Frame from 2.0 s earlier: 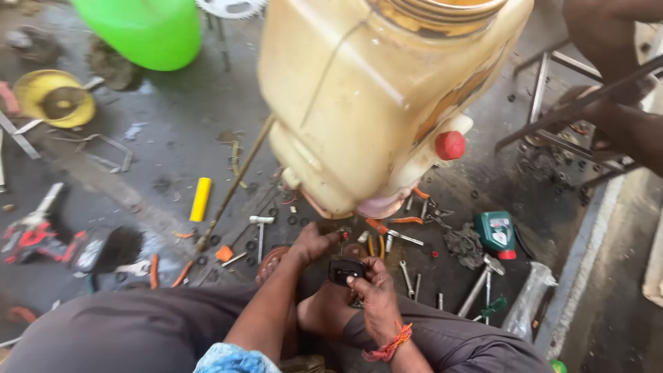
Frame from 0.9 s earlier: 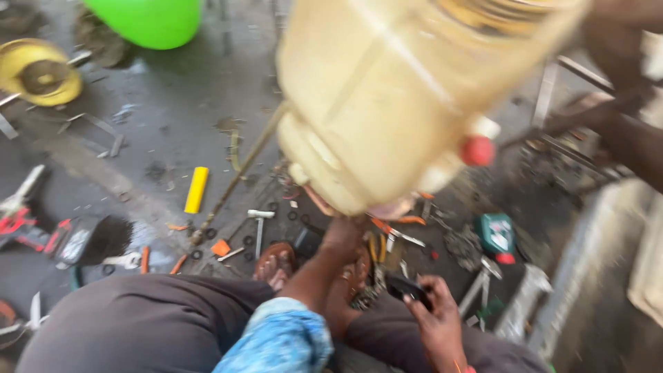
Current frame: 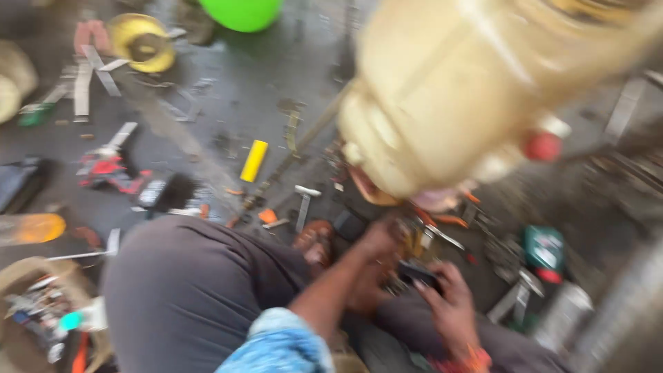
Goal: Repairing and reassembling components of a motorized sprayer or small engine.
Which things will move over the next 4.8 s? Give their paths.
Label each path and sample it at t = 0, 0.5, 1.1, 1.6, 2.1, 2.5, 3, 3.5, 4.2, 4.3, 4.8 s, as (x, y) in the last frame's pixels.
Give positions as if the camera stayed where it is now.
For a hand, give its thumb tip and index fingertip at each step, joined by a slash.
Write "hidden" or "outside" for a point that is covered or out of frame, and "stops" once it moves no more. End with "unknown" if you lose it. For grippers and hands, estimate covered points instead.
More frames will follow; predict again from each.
black plastic air filter housing: (417, 275) (394, 264) (398, 259) (398, 257) (396, 256) (396, 255) (399, 251) (416, 249) (415, 244) stops
small metal carburetor: hidden (395, 239) (401, 233) (405, 238) (406, 238) (405, 238) (405, 236) (419, 234) stops
left hand: (401, 250)/(401, 222) (386, 213)/(402, 222) (388, 208)/(408, 222) (397, 214)/(411, 221) (396, 216)/(410, 220) (398, 216)/(412, 220) (398, 211)/(412, 221) (419, 266)/(424, 227) (411, 261)/(423, 227) (410, 258)/(420, 226) (412, 258)/(425, 228)
right hand: (419, 287)/(427, 273) (395, 274)/(406, 260) (399, 269)/(408, 257) (399, 267)/(408, 255) (397, 266)/(405, 255) (397, 267)/(403, 255) (398, 263)/(405, 252) (416, 261)/(426, 237) (423, 264)/(426, 235) (420, 261)/(427, 233) (417, 255)/(427, 234)

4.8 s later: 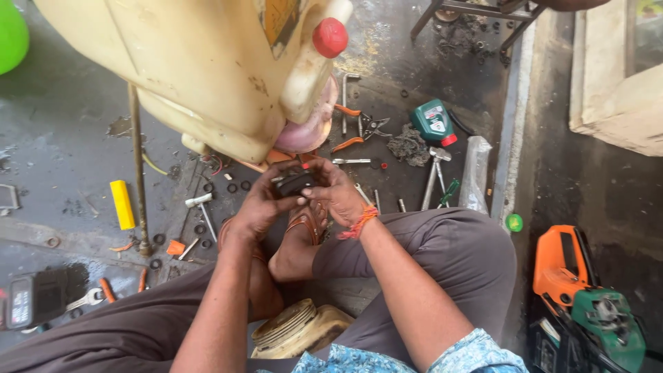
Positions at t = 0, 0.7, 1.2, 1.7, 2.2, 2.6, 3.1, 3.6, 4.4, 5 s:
black plastic air filter housing: (294, 183) (295, 188) (296, 191) (291, 195) (289, 197) (288, 193) (286, 193) stops
small metal carburetor: (291, 171) (293, 177) (293, 181) (288, 184) (286, 185) (284, 184) stops
left hand: (302, 200)/(298, 164) (297, 199)/(285, 171) (274, 186)/(277, 184) (274, 181)/(278, 184) (275, 184)/(280, 184) (278, 182)/(275, 180) (270, 182)/(271, 179) stops
right hand: (306, 193)/(306, 167) (303, 198)/(298, 172) (304, 198)/(301, 175) (305, 204)/(279, 176) (300, 206)/(277, 180) (295, 205)/(282, 177) (291, 202)/(277, 175) (291, 206)/(273, 178) (294, 202)/(277, 178) (295, 199)/(278, 172)

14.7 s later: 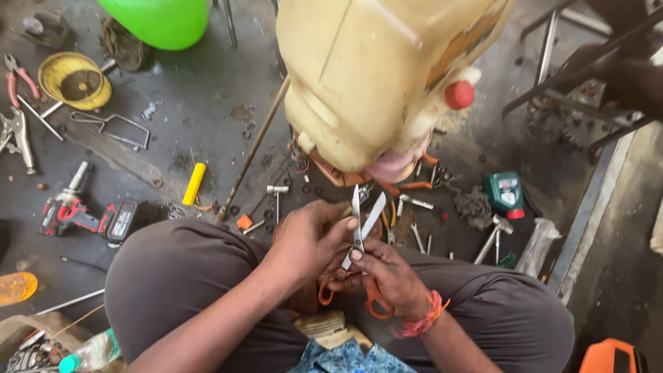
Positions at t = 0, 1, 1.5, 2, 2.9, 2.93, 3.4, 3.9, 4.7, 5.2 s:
orange-handled scissors: (357, 254) (339, 232) (356, 242) (353, 242) (353, 251) (353, 251) (354, 259) (349, 270) (346, 265) (355, 251)
thin yellow-green fuel tube: (342, 214) (316, 181) (332, 192) (335, 211) (344, 221) (344, 222) hidden hidden hidden (353, 224)
left hand: (355, 217)/(353, 203) (331, 183)/(339, 187) (329, 204)/(332, 184) (335, 220)/(337, 212) (343, 227)/(338, 226) (344, 227)/(339, 225) (348, 228)/(356, 228) (350, 234)/(358, 240) (348, 230)/(354, 232) (343, 228)/(344, 225)
right hand: (358, 254)/(338, 251) (359, 287)/(321, 262) (347, 289)/(341, 246) (343, 310)/(357, 230) (336, 308)/(349, 240) (335, 308)/(348, 240) (340, 324)/(362, 236) (341, 343)/(341, 284) (327, 332)/(343, 285) (330, 302)/(358, 233)

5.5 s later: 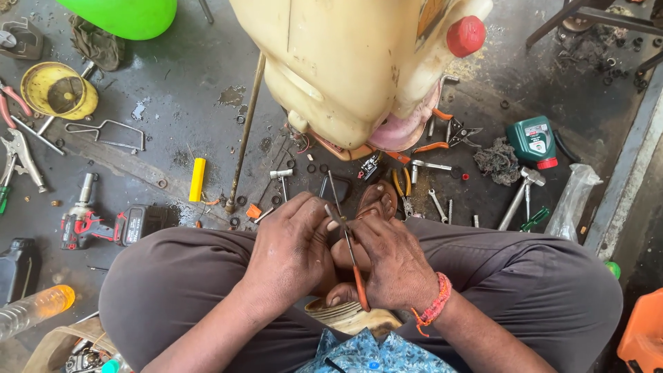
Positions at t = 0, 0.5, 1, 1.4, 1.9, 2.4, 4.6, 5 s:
orange-handled scissors: (349, 245) (345, 249) (343, 247) (340, 234) (343, 238) (348, 239) (436, 223) (436, 223)
thin yellow-green fuel tube: (341, 220) (339, 219) (336, 215) (325, 210) (343, 211) (347, 214) hidden hidden
orange-handled wire stripper: (452, 135) (452, 135) (452, 135) (452, 135) (452, 135) (452, 135) (457, 131) (511, 120)
left hand: (329, 225)/(328, 218) (328, 220)/(323, 219) (326, 217)/(328, 211) (333, 213)/(326, 207) (337, 217)/(331, 216) (338, 214)/(332, 218) (291, 243)/(292, 241) (293, 216)/(301, 210)
right hand: (332, 308)/(336, 244) (328, 321)/(349, 263) (326, 315)/(350, 253) (325, 298)/(351, 242) (332, 306)/(350, 234) (334, 302)/(350, 231) (447, 137)/(438, 146) (499, 113)/(503, 102)

